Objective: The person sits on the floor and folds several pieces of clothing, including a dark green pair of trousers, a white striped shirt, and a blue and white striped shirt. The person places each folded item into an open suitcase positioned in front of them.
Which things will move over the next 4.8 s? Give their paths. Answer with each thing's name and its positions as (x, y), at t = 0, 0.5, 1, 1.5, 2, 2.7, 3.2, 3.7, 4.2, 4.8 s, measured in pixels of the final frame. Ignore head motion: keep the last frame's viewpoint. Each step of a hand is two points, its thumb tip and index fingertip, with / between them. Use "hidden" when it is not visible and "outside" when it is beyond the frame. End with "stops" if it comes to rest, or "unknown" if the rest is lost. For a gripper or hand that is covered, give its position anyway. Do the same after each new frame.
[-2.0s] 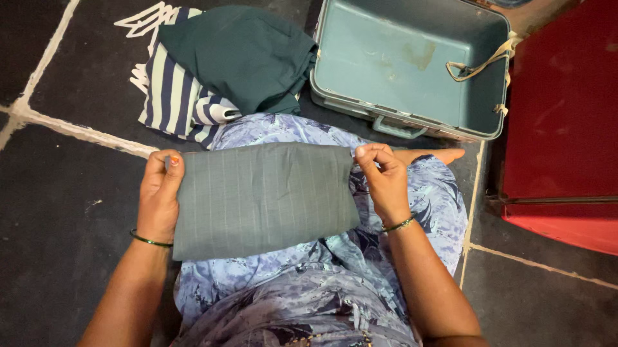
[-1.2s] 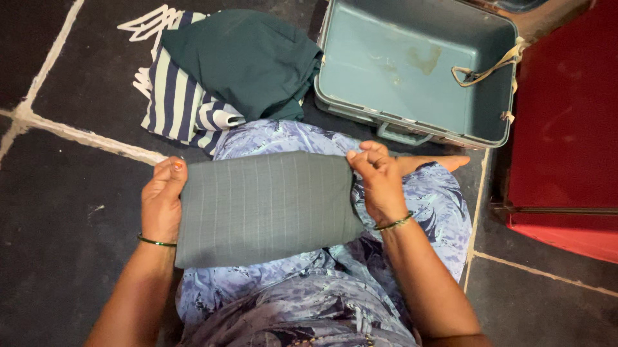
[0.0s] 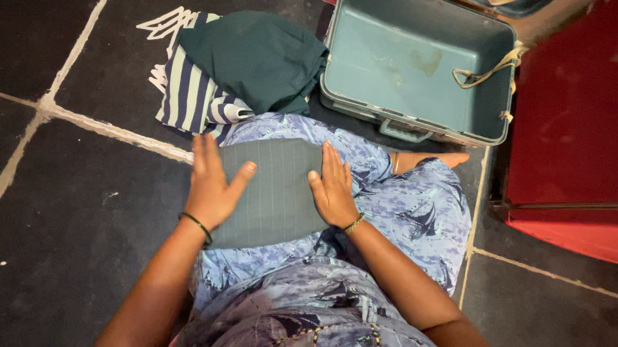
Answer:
folded grey pinstriped trousers: (272, 191) (271, 185) (305, 206) (462, 47) (376, 79) (373, 72) (367, 72) (376, 62) stops
dark green trousers: (256, 58) (256, 58) (256, 58) (256, 58) (256, 58) (256, 58) (256, 58) (256, 58) (256, 69) (351, 104)
left hand: (251, 167)/(206, 135) (229, 163)/(239, 157) (278, 174)/(303, 156) (353, 166)/(361, 174) (350, 167)/(358, 169) (349, 164)/(356, 169) (347, 163)/(355, 168) (350, 169)/(356, 163) (286, 100)/(283, 76) (302, 82)/(303, 66)
right hand: (314, 176)/(328, 146) (342, 161)/(345, 141) (328, 210)/(316, 188) (483, 63)/(472, 53) (393, 89)/(392, 97) (409, 116)/(396, 107) (390, 83)/(388, 89) (410, 98)/(418, 87) (410, 134)/(415, 125) (408, 138)/(415, 126)

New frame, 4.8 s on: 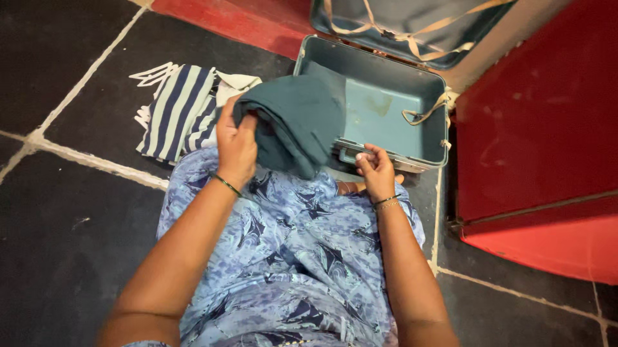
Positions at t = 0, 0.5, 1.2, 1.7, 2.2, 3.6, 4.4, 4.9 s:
dark green trousers: (292, 123) (337, 192) (324, 217) (332, 196) (294, 210) (323, 202) (285, 211) (281, 210)
left hand: (256, 111)/(256, 97) (279, 188)/(304, 185) (254, 130)/(234, 151) (218, 169)/(222, 170) (193, 200)/(207, 211) (143, 182)/(146, 179) (315, 204)/(319, 178) (324, 241)/(323, 190)
right hand: (361, 158)/(366, 147) (414, 182)/(359, 169) (425, 276)/(404, 243) (454, 217)/(458, 194) (343, 199)/(352, 187) (563, 261)/(574, 236) (337, 216)/(347, 189) (388, 229)/(408, 208)

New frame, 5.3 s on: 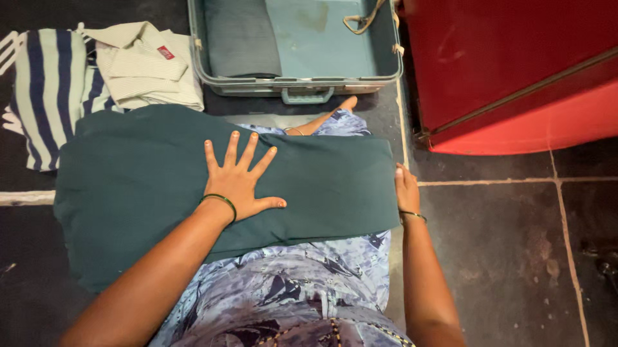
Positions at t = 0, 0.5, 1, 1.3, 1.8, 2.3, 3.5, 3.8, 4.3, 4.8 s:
dark green trousers: (227, 193) (222, 193) (224, 187) (223, 184) (213, 185) (217, 187) (230, 190) (230, 188) (230, 183) (217, 186)
left hand: (285, 207)/(273, 148) (278, 208)/(269, 152) (309, 158)/(307, 144) (323, 156)/(320, 146) (327, 152)/(331, 151) (335, 145)/(333, 142) (341, 137)/(334, 134) (347, 142)/(345, 142) stops
right hand: (396, 171)/(396, 166) (463, 173)/(462, 179) (414, 181)/(412, 172) (396, 168)/(394, 163) (390, 159)/(393, 154) (417, 190)/(423, 184) (465, 173)/(468, 162) (442, 180)/(447, 174) (428, 186)/(423, 188) (388, 179)/(388, 187)

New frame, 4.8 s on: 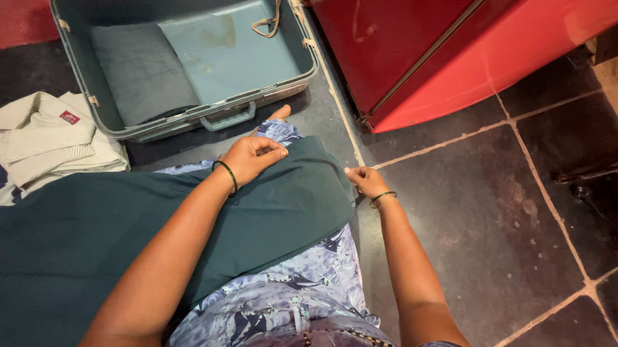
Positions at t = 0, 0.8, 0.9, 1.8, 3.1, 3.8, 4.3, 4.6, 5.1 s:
dark green trousers: (164, 236) (172, 240) (174, 239) (186, 229) (207, 226) (203, 228) (206, 223) (196, 226) (191, 227)
left hand: (284, 156)/(284, 155) (286, 151)/(281, 156) (290, 154)/(285, 157) (319, 226)/(316, 180) (212, 197)/(224, 190) (160, 195)/(230, 181) (206, 194)/(222, 173) (234, 204)/(229, 192) (244, 230)/(235, 224)
right hand: (346, 172)/(349, 179) (381, 170)/(385, 160) (397, 170)/(398, 157) (496, 159)/(496, 147) (300, 182)/(292, 149) (260, 202)/(258, 179) (280, 239)/(273, 202) (287, 249)/(279, 202) (275, 221)/(259, 215)

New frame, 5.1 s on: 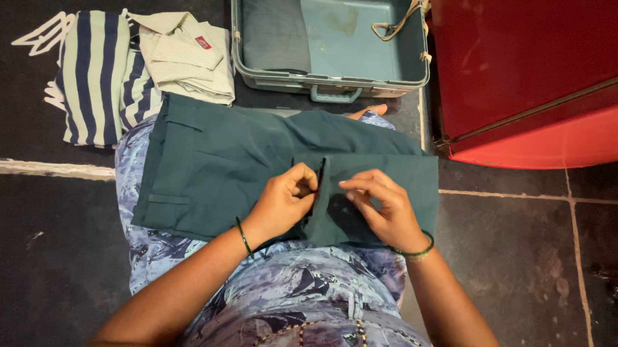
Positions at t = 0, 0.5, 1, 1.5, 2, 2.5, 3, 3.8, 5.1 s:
left hand: (317, 197)/(313, 189) (304, 187)/(309, 185) (329, 249)/(318, 222) (322, 238)/(311, 233) (327, 242)/(316, 233) (322, 243)/(308, 246) (312, 233)/(300, 226) (300, 196)/(296, 201) (198, 155)/(183, 131)
right hand: (353, 198)/(344, 186) (352, 179)/(351, 170) (359, 178)/(360, 169) (365, 193)/(368, 179) (350, 214)/(358, 196) (342, 195)/(345, 181) (320, 172)/(325, 154) (393, 152)/(393, 149) (387, 160)/(395, 138)

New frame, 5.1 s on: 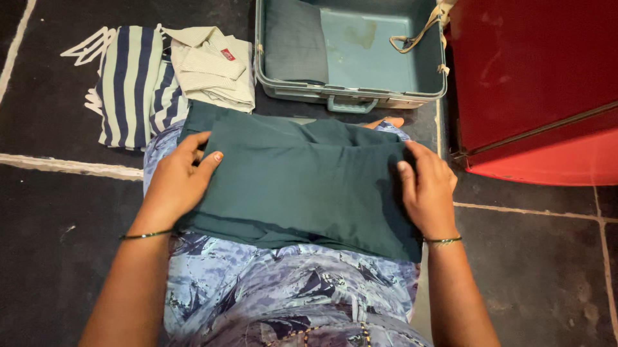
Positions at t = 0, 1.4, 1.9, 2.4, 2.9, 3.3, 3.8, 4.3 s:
dark green trousers: (297, 183) (298, 185) (258, 168) (243, 194) (251, 191) (241, 192) (230, 189) (222, 193)
left hand: (219, 157)/(206, 135) (224, 162)/(187, 161) (120, 159)/(93, 142) (146, 186)/(130, 151) (189, 180)/(130, 148) (116, 200)/(145, 196) (117, 186)/(183, 174) (132, 199)/(179, 181)
right hand: (400, 165)/(409, 143) (403, 139)/(425, 155) (398, 134)/(399, 120) (325, 129)/(332, 103) (336, 155)/(352, 131) (346, 160)/(336, 154) (279, 155)/(280, 102) (266, 226)/(258, 178)

